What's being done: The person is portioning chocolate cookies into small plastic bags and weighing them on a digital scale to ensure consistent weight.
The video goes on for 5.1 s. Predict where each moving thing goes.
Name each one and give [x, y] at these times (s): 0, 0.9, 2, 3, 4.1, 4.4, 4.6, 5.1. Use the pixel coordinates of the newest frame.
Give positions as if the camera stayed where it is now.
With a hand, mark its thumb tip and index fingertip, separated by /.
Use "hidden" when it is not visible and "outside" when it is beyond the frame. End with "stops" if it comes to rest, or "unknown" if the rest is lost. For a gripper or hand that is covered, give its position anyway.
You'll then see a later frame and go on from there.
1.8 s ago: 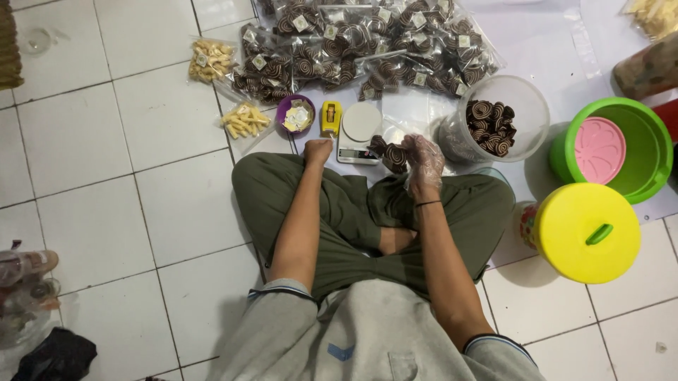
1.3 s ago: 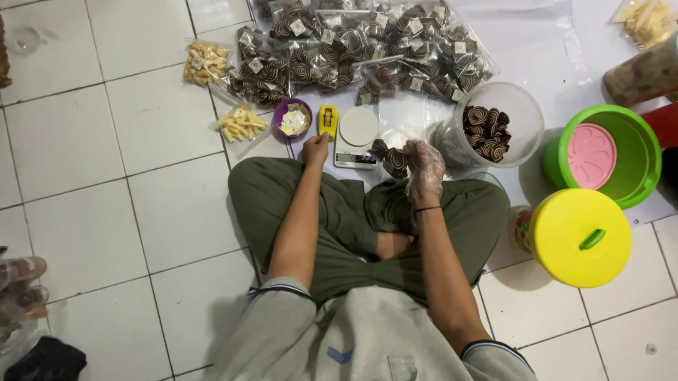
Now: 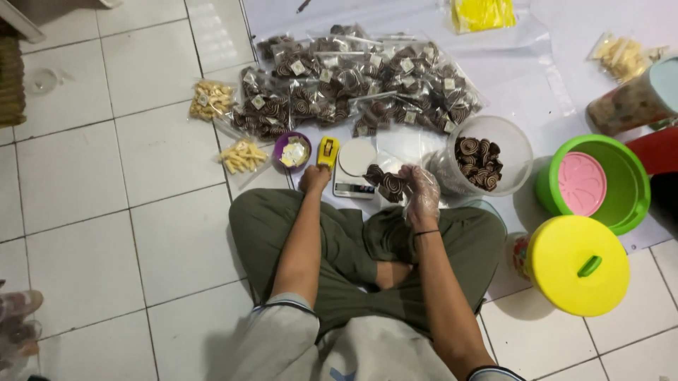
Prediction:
small clear bag of chocolate swirl cookies: [389, 183] [394, 178] [388, 186] [384, 173] [377, 179] [372, 188] [371, 194] [369, 196]
left hand: [324, 167]/[326, 173] [361, 174]/[358, 172] [383, 170]/[377, 166] [383, 150]/[382, 144] [380, 163]/[376, 158] [372, 174]/[370, 174] stops
right hand: [416, 165]/[415, 168] [424, 158]/[419, 158] [396, 162]/[395, 161] [387, 145]/[386, 146] [381, 157]/[384, 157] [383, 163]/[384, 165] [380, 165]/[382, 168] [377, 167]/[379, 168]

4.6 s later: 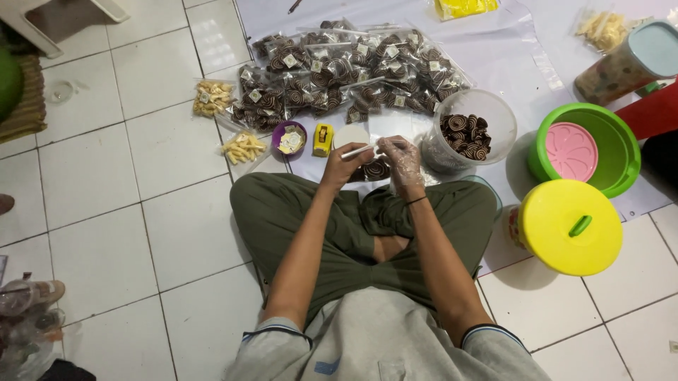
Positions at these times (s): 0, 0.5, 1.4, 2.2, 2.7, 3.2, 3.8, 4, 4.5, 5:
small clear bag of chocolate swirl cookies: [371, 167] [370, 171] [278, 130] [248, 110] stops
left hand: [374, 154]/[371, 150] [373, 154]/[368, 154] [279, 141]/[258, 134] [266, 131]/[259, 122] [361, 175]/[367, 166] [376, 183]/[384, 180] [377, 175]/[385, 170] [382, 180]/[385, 171] stops
right hand: [377, 138]/[380, 142] [375, 142]/[377, 144] [287, 135]/[296, 127] [294, 126]/[295, 113] [404, 174]/[395, 167] [390, 174]/[390, 172] [390, 175]/[388, 164] [394, 168]/[390, 166] stops

